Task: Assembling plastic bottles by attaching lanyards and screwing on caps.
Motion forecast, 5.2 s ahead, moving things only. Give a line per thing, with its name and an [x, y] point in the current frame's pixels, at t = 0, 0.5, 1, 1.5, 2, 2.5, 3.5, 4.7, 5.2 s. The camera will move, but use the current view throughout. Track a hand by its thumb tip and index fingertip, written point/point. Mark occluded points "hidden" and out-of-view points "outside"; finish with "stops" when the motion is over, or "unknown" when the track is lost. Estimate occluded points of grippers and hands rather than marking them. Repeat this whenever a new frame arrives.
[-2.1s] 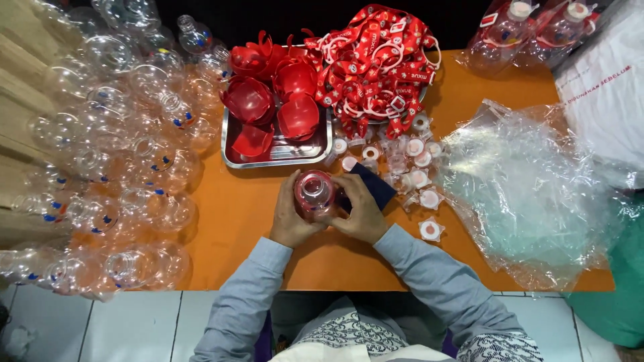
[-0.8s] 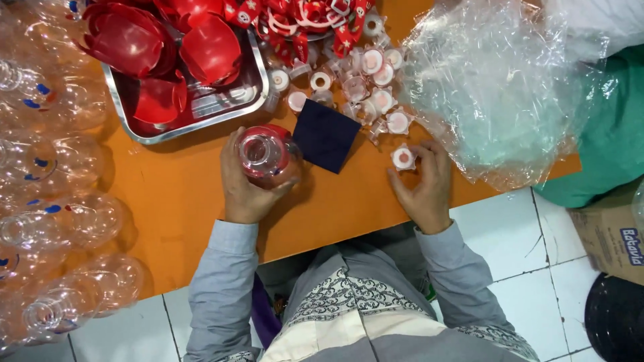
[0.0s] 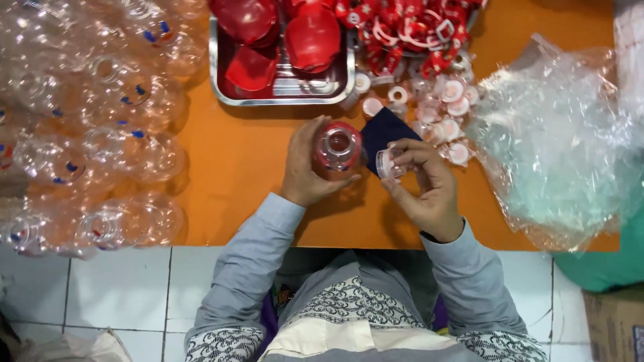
clear plastic bottle with red top: [337, 150] [325, 151] [324, 152] [322, 152] [326, 151] [326, 152] [337, 152] [367, 158] [367, 158]
white and clear bottle cap: [388, 164] [341, 141] [340, 140] [339, 141] [337, 142] [340, 142] [353, 139] [405, 166] [405, 166]
left hand: [361, 178]/[324, 119] [358, 171]/[328, 120] [355, 169]/[328, 118] [351, 168]/[328, 118] [352, 167]/[330, 119] [354, 167]/[333, 119] [352, 171]/[337, 120] [314, 163]/[318, 120] [305, 140]/[315, 117]
right hand: [382, 181]/[397, 162] [342, 151]/[333, 126] [332, 156]/[341, 123] [321, 157]/[331, 98] [326, 160]/[337, 86] [326, 157]/[337, 103] [358, 155]/[335, 135] [406, 134]/[420, 116] [444, 18]/[454, 12]

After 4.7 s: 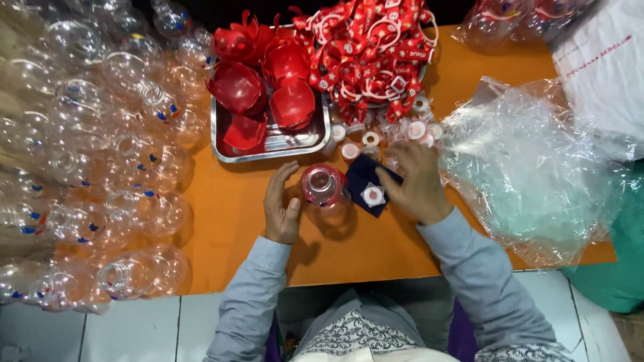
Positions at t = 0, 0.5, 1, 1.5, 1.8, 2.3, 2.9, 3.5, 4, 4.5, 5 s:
red lanyard with pink ring: hidden [389, 77] [399, 45] [463, 152] [423, 205] [405, 226] [437, 217] [365, 232] [366, 242] [349, 237] [341, 227]
left hand: [295, 202]/[297, 167] [284, 184]/[292, 164] [331, 152]/[325, 129] [407, 179]/[414, 170] [399, 194]/[402, 186] [403, 193]/[412, 172] [353, 208]/[352, 198] [311, 258]/[300, 228] [344, 246]/[355, 216] [320, 245]/[339, 206] [294, 238]/[314, 195]
right hand: [376, 170]/[384, 154] [393, 75]/[400, 70] [443, 4]/[446, 17] [532, 144]/[530, 142] [487, 211]/[463, 169] [419, 233]/[409, 222] [552, 183]/[549, 178] [435, 216]/[420, 183] [397, 245]/[379, 208] [403, 228]/[384, 222] [405, 230]/[399, 210]

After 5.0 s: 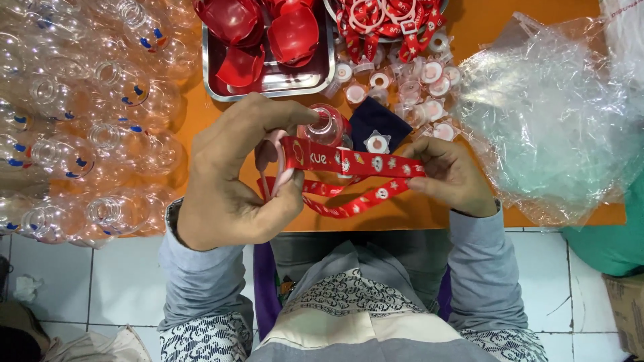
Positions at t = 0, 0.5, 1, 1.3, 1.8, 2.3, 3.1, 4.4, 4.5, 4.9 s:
red lanyard with pink ring: [342, 173] [339, 174] [358, 160] [382, 157] [375, 161] [376, 163] [365, 167] [358, 175] [360, 172] [359, 168]
left hand: [286, 177]/[311, 126] [307, 185]/[332, 119] [367, 183]/[395, 40] [353, 171]/[379, 83] [350, 155]/[355, 112] [353, 152]/[358, 109] [359, 154]/[346, 109] [333, 170]/[338, 174] [329, 170]/[332, 176] [323, 152]/[332, 166]
right hand: [411, 182]/[407, 160] [394, 180]/[391, 158] [377, 176]/[366, 122] [393, 146]/[392, 115] [382, 148]/[389, 130] [384, 150]/[386, 127] [355, 173]/[370, 138] [354, 180]/[369, 151] [355, 170]/[369, 148] [350, 168]/[363, 141]

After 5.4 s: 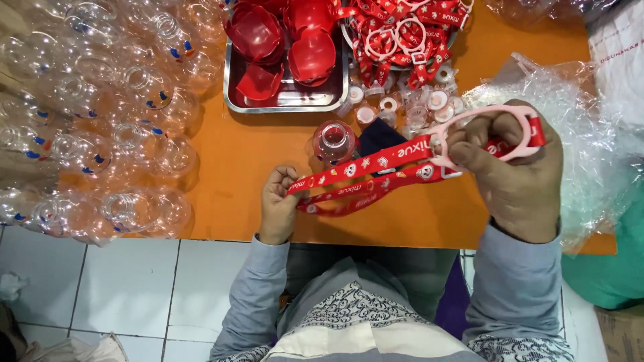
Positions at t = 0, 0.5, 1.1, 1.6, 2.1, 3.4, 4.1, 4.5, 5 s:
red lanyard with pink ring: [402, 166] [374, 182] [350, 183] [344, 179] [344, 184] [340, 178] stops
left hand: [305, 182]/[295, 178] [340, 192]/[347, 152] [323, 136]/[325, 150] [313, 131]/[314, 144] [336, 150]/[328, 154] [323, 133]/[321, 140] [328, 149]/[320, 157] [326, 146]/[318, 156] [320, 136]/[319, 147]
right hand: [456, 152]/[502, 151] [365, 187]/[384, 177] [426, 117]/[374, 143] [399, 138]/[376, 132] [360, 152]/[362, 156] [352, 129]/[358, 138] [358, 146]/[361, 155] [355, 143]/[359, 153] [354, 137]/[354, 144]

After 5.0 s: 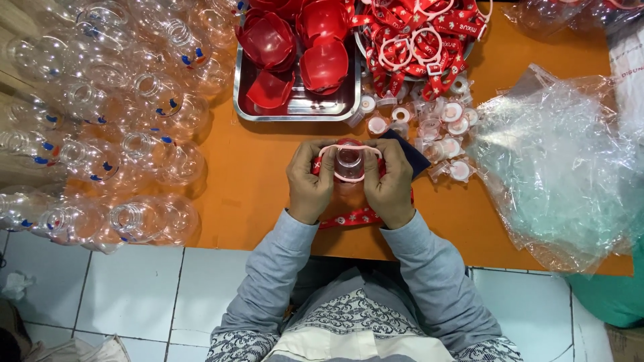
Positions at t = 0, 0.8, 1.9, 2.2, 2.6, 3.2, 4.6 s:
left hand: [333, 148]/[332, 159] [322, 147]/[320, 161] [323, 153]/[322, 168] [324, 153]/[320, 167] [314, 147]/[322, 155] [324, 152]/[331, 150] [357, 185]/[343, 149]
right hand: [369, 149]/[368, 156] [375, 145]/[374, 164] [368, 149]/[368, 165] [372, 148]/[372, 163] [381, 143]/[375, 160] [376, 145]/[374, 156] [377, 131]/[373, 152]

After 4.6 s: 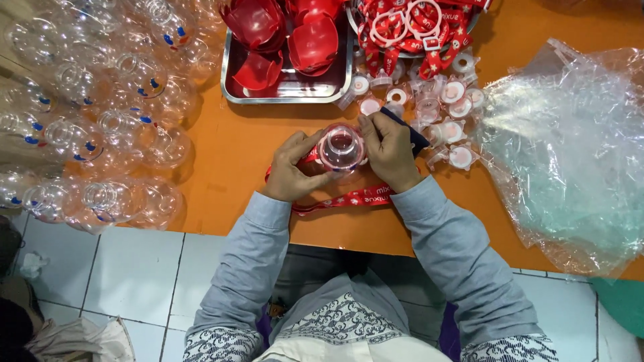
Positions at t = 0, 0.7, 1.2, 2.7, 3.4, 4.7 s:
white and clear bottle cap: hidden hidden hidden [393, 144] [393, 144] [313, 125]
red lanyard with pink ring: [337, 181] [335, 180] [327, 179] [355, 191] stops
left hand: [339, 174]/[324, 134] [312, 175]/[301, 130] [276, 200]/[281, 157] [357, 161]/[334, 103] [350, 165]/[335, 104] [347, 162]/[330, 112]
right hand: [362, 115]/[360, 138] [363, 120]/[359, 140] [353, 113]/[348, 127] [460, 89]/[463, 98] [442, 126]/[451, 121] [315, 139]/[306, 113]

